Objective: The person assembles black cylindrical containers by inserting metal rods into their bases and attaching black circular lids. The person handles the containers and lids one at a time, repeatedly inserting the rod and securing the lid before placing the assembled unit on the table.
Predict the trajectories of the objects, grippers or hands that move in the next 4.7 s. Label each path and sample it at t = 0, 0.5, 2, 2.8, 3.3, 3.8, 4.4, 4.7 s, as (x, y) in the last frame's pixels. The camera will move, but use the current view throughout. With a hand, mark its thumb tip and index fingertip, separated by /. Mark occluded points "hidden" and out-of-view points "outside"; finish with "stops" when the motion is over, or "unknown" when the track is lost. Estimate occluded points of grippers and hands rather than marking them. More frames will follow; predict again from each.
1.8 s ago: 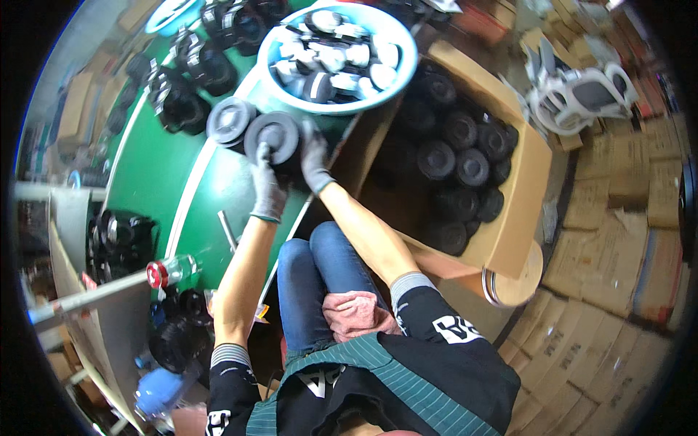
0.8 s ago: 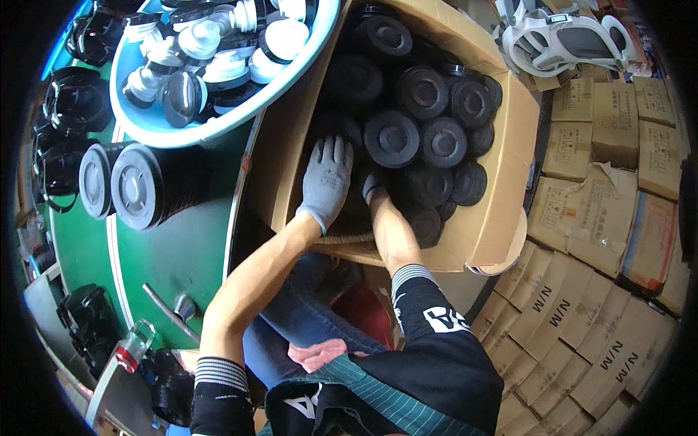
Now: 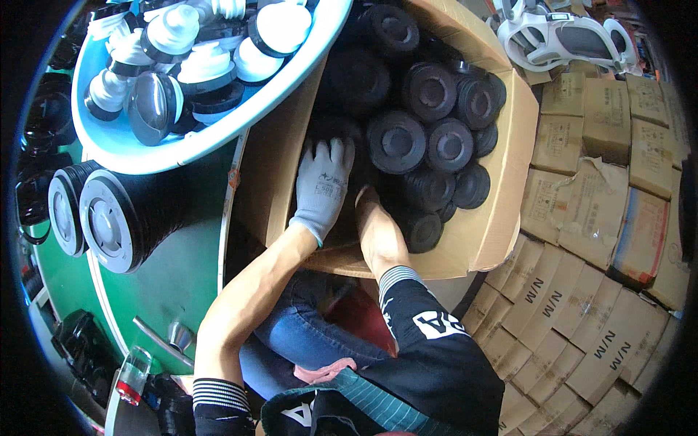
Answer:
stack of black round lids: (395, 143) (402, 134) (415, 244) (84, 282) (103, 280) stops
short stack of black lids: hidden hidden hidden hidden hidden (160, 295) (205, 286) (169, 295)
left hand: (340, 176)/(348, 140) (384, 153)/(405, 126) (383, 313)/(435, 297) (117, 310)/(67, 302) (238, 321)/(210, 309) (236, 285)/(245, 260) (236, 310)/(161, 288) (248, 286)/(185, 255)
right hand: (347, 147)/(335, 152) (387, 156)/(375, 158) (369, 200)/(357, 187) (118, 216)/(120, 242) (401, 156)/(378, 167) (358, 125)/(355, 148) stops

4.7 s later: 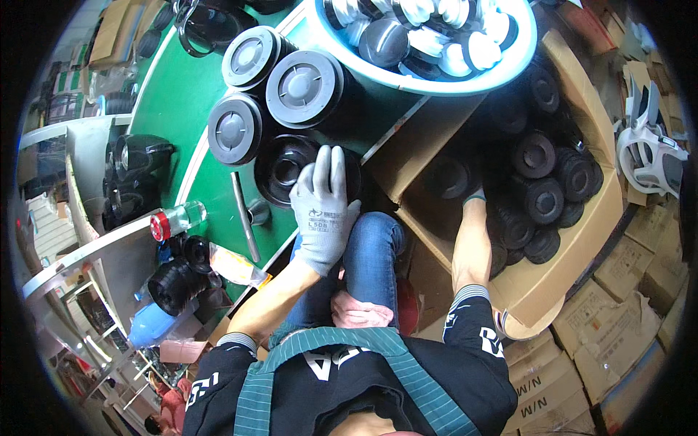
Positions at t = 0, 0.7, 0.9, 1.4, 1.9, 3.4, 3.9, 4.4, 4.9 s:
few nested black lids: (282, 146) (260, 136) (260, 136) (236, 157) (238, 146) hidden hidden hidden hidden
tall stack of black lids: (449, 178) (449, 178) (449, 178) (449, 178) (449, 178) (449, 170) (460, 169) (465, 176) (474, 213)
left hand: (353, 206)/(335, 148) (331, 195)/(322, 146) (297, 176)/(264, 141) (230, 181)/(205, 158) (242, 189)/(229, 168) (436, 202)/(451, 178) (440, 203)/(463, 183) (448, 210)/(467, 198) (451, 291)/(481, 289)
right hand: (483, 154)/(473, 170) (480, 154)/(473, 167) (480, 154)/(473, 167) (475, 156)/(470, 167) (471, 157)/(466, 166) (474, 173)/(476, 174) (467, 171)/(471, 171) (463, 185)/(468, 180) (448, 232)/(457, 220)

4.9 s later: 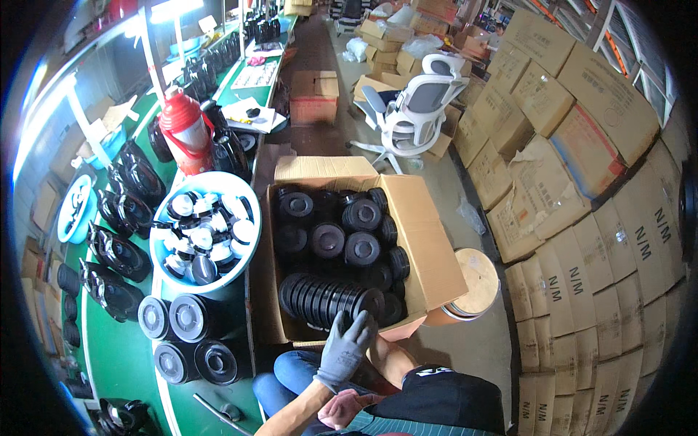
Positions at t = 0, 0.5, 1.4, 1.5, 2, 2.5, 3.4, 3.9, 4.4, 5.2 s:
tall stack of black lids: (330, 302) (357, 340) (309, 405) (314, 402) (218, 407) (178, 377) (177, 407) stops
glossy black thermos jug: (124, 416) (124, 416) (124, 416) (124, 416) (124, 416) (124, 416) (120, 411) (103, 404) outside outside
left hand: (362, 344)/(372, 323) (406, 397)/(422, 377) outside outside/(270, 428) outside/(215, 429) (192, 411)/(194, 394) (134, 428)/(122, 420) (119, 428)/(107, 421) outside outside
right hand: (344, 327)/(343, 317) (361, 351)/(357, 336) outside/(362, 434) outside outside (174, 428)/(173, 416) (189, 433)/(169, 422) outside outside outside

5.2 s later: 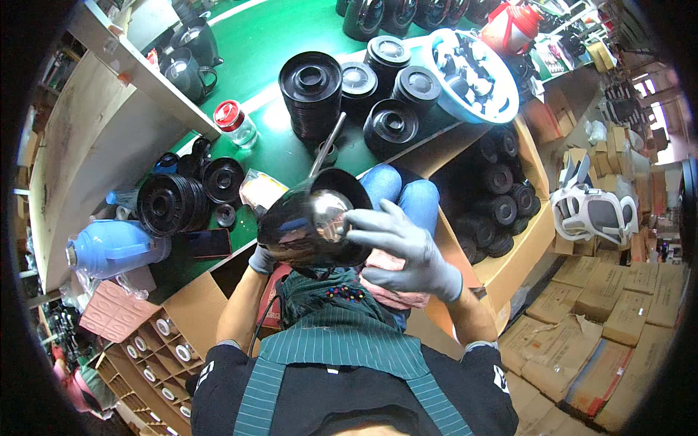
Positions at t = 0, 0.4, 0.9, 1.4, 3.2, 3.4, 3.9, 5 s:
glossy black thermos jug: (312, 220) (294, 200) (312, 199) (360, 220) (421, 226) (394, 235) (373, 243) (389, 243)
black round lid: (310, 77) (321, 77) (361, 172) (425, 223) (469, 242) (460, 258) (442, 256) (454, 254)
left hand: (291, 214)/(305, 200) (289, 212)/(303, 199) (298, 215)/(312, 203) (324, 210)/(339, 200) (368, 199)/(374, 177) (320, 183)/(342, 183) (296, 193)/(329, 199) (310, 196)/(348, 200)
right hand: (368, 272)/(352, 234) (345, 76)/(349, 74) (362, 222)/(372, 181) (428, 267)/(438, 238) (468, 247)/(460, 215) (446, 291)/(483, 218) (439, 271)/(456, 207) (468, 251)/(447, 211)

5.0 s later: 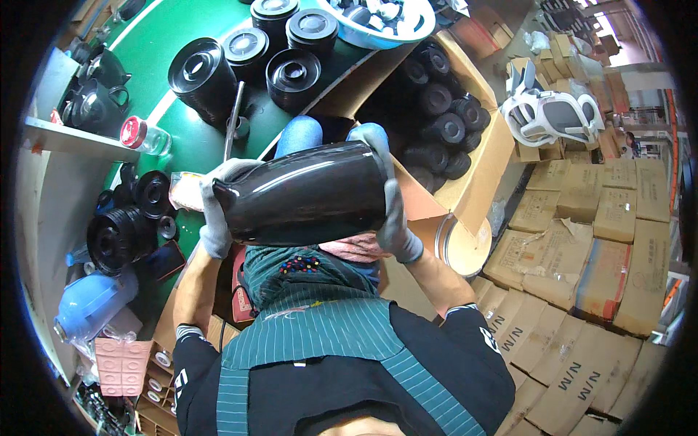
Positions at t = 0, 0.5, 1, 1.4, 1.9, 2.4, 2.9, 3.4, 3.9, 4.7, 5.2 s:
glossy black thermos jug: (302, 197) (333, 210) (328, 217) (335, 228) (303, 222) (297, 226) (321, 228) (292, 224) (296, 222) (293, 218) (316, 230)
black round lid: (381, 185) (340, 182) (328, 189) (343, 202) (301, 206) (293, 211) (321, 214) (310, 214) (318, 212) (315, 209) (327, 205)
metal T-handle wrench: (234, 122) (234, 122) (299, 128) (338, 173) (310, 174) (304, 175) (317, 195) (320, 184) (334, 182) (343, 195) (246, 128)
left hand: (208, 179)/(257, 168) (267, 215)/(276, 191) (268, 157)/(270, 141) (324, 211)/(318, 156) (379, 222)/(381, 179) (360, 225)/(369, 180) (276, 179)/(294, 186) (309, 160)/(318, 174) (331, 149)/(327, 165) (377, 183)/(383, 189) (228, 156)/(235, 144)
right hand: (397, 178)/(362, 142) (356, 208)/(333, 163) (357, 192)/(348, 142) (359, 130)/(338, 115) (274, 136)/(248, 145) (270, 144)/(250, 156) (386, 190)/(388, 205) (371, 254)/(373, 243) (365, 267)/(369, 245) (295, 268)/(276, 249) (386, 189)/(385, 160)

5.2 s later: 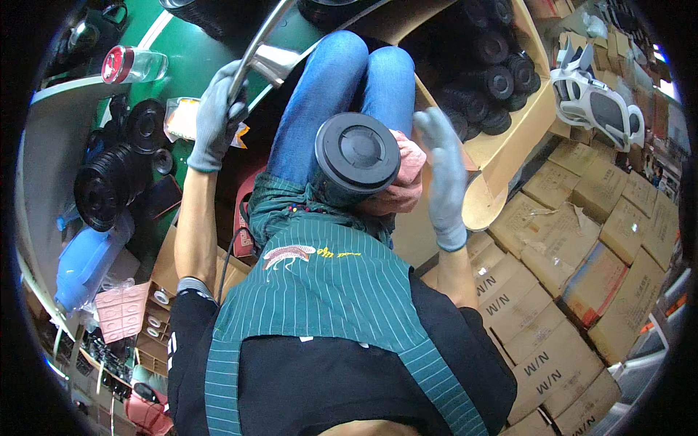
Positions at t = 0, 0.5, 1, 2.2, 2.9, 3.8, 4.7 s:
glossy black thermos jug: (340, 180) (351, 191) (357, 195) hidden outside stops
black round lid: (358, 152) (354, 177) (365, 209) hidden hidden hidden hidden
glossy black thermos jug: hidden hidden hidden hidden hidden (130, 60) (252, 115)
left hand: (236, 81)/(246, 65) (219, 89)/(220, 72) (247, 84)/(228, 72) unknown
right hand: (434, 149)/(436, 111) (348, 229)/(372, 163) (358, 248)/(380, 207) (419, 56)/(366, 54) (417, 92)/(377, 85) (219, 121)/(139, 82) (348, 92)/(325, 83)

